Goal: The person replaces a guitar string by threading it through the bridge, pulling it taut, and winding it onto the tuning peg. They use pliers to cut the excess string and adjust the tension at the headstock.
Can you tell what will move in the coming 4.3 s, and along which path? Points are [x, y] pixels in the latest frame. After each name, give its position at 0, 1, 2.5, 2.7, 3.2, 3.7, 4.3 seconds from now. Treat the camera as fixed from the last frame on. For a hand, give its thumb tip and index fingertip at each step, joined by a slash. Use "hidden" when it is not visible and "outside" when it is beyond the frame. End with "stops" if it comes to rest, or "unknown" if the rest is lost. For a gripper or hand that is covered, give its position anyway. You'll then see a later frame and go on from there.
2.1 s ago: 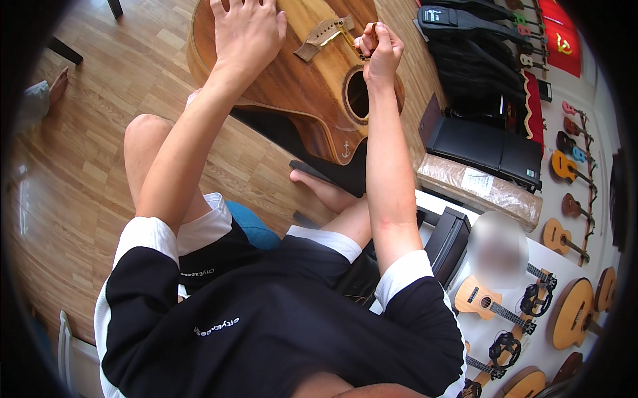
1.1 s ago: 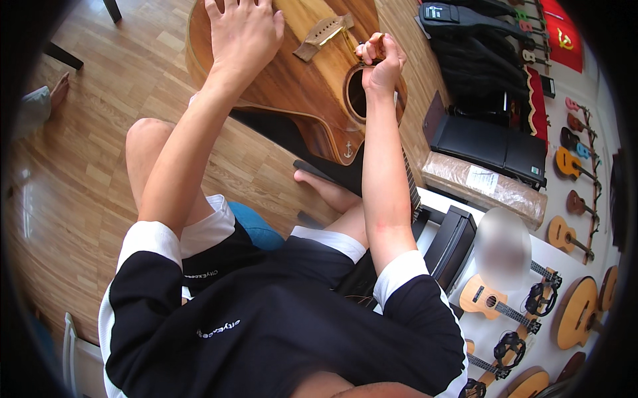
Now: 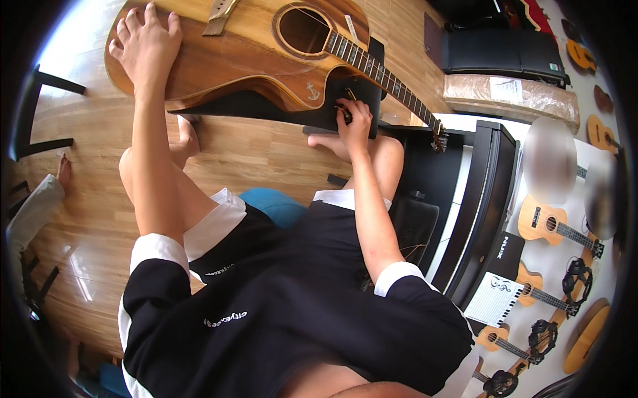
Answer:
wooden acoustic guitar: [279, 42] [261, 69] [280, 55] [277, 52] [250, 32] [243, 17] [252, 24]
left hand: [170, 14]/[147, 1] [151, 28]/[135, 14] [174, 23]/[151, 7] [167, 23]/[144, 8] [153, 18]/[132, 11] [151, 5]/outside [170, 14]/[169, 2]
right hand: [341, 111]/[340, 104] [339, 107]/[340, 99] [291, 46]/[297, 48] [333, 77]/[342, 75] [366, 145]/[366, 138] [391, 245]/[399, 242] [395, 226]/[398, 221]

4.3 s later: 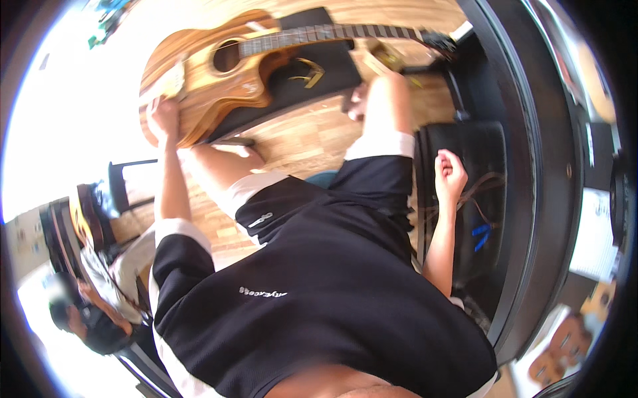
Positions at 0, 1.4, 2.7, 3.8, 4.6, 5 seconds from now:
wooden acoustic guitar: [219, 72] [215, 82] [251, 52] [284, 32] [273, 35] [289, 20]
bronze guitar string: [298, 40] [298, 40] [298, 40] [347, 46] [339, 52] [348, 43]
left hand: [169, 101]/[164, 96] [179, 72]/[178, 68] [320, 73]/[323, 69] [417, 23]/[414, 22] [426, 36]/[426, 36] [422, 20]/[422, 19]
right hand: [438, 159]/[440, 152] [408, 43]/[396, 45] [434, 52]/[417, 37] [432, 45]/[418, 35] [424, 43]/[412, 36] [427, 42]/[413, 35]

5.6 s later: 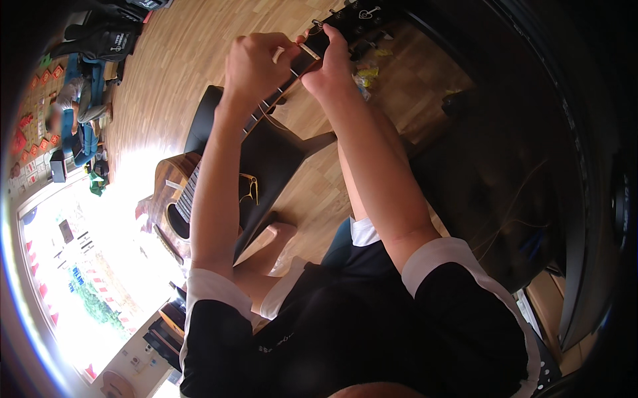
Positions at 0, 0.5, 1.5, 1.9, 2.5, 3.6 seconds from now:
bronze guitar string: [274, 104] [284, 117] [306, 145] [318, 105] [300, 85] [300, 80]
left hand: [294, 49]/[289, 48] [315, 46]/[317, 46] [323, 50]/[320, 50] [324, 38]/[317, 39] [322, 25]/[320, 20] [333, 6]/[336, 4]
right hand: [326, 25]/[313, 32] [343, 28]/[317, 32] [320, 35]/[310, 39] [322, 33]/[314, 34] [349, 31]/[326, 29] [337, 31]/[318, 29]

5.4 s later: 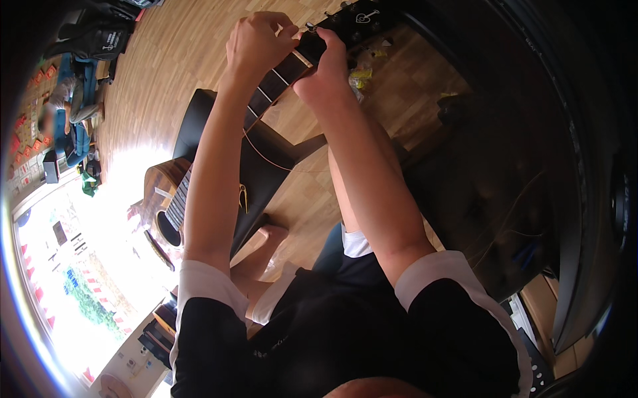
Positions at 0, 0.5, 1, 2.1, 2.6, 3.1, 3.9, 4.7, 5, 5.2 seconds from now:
wooden acoustic guitar: [171, 225] [174, 226] [174, 225] [175, 234] [179, 237] [185, 221] [188, 269] stops
bronze guitar string: [251, 145] hidden hidden [257, 95] [333, 208] [295, 247] [316, 354] [466, 280] [493, 270] [510, 273]
left hand: [289, 28]/[287, 27] [306, 53]/[312, 52] [334, 29]/[333, 26] [251, 91]/[258, 92] [328, 215]/[339, 212] [297, 252]/[308, 246] [163, 372]/[158, 364] [382, 319]/[386, 315] [430, 323]/[432, 319] [453, 315]/[453, 308]
right hand: [322, 28]/[306, 34] [339, 30]/[309, 35] [348, 33]/[314, 28] [340, 31]/[310, 37] [356, 32]/[312, 35] [340, 36]/[312, 48] [327, 355]/[329, 351] [557, 218]/[556, 212] [565, 201]/[561, 195] [545, 203]/[550, 195]

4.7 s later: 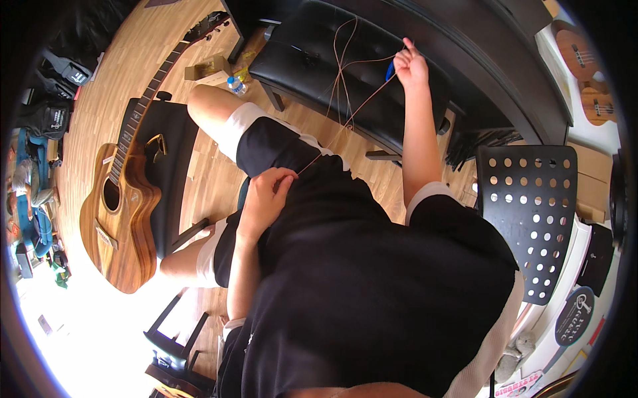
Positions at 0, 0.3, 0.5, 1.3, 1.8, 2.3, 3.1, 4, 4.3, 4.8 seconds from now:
bronze guitar string: [354, 114] [385, 107] [409, 104] [420, 66] [393, 115] [389, 116] [416, 94] [433, 99] [502, 122] [534, 86]
left hand: [290, 177]/[294, 174] [339, 153]/[341, 151] [370, 149]/[368, 148] [357, 156]/[357, 152] [329, 145]/[330, 141] [335, 124]/[330, 123] [331, 130]/[330, 130] [341, 156]/[334, 140] [342, 144]/[331, 134] [337, 125]/[329, 122]
right hand: [408, 44]/[402, 41] [419, 41]/[415, 42] [401, 53]/[406, 50] [396, 93]/[398, 80] [391, 106]/[389, 102] [386, 110]/[392, 101] [416, 100]/[412, 101] [437, 110]/[436, 119] [507, 137]/[501, 146] [605, 195]/[595, 185]

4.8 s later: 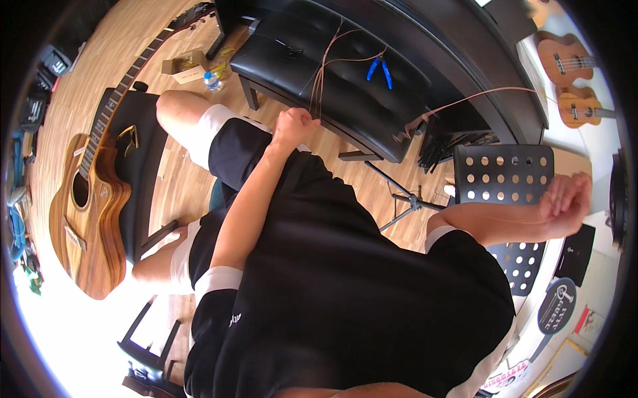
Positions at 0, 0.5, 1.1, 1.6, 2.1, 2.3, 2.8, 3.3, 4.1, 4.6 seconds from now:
bronze guitar string: [518, 90] outside [160, 196] [246, 153] [241, 165] [257, 207] [237, 264] [249, 231] [209, 253] [194, 258]
blue-handled cutting pliers: [380, 69] [380, 69] [380, 69] [381, 67] [366, 60] [182, 134] [170, 325] outside outside hidden
left hand: [316, 123]/[308, 120] [271, 103]/[277, 100] [151, 205]/[159, 145] [167, 183]/[185, 168] [166, 193]/[176, 181] [188, 195]/[183, 195] [183, 278]/[197, 272] [214, 389]/[210, 380] [200, 262]/[213, 248] [151, 283]/[153, 273]

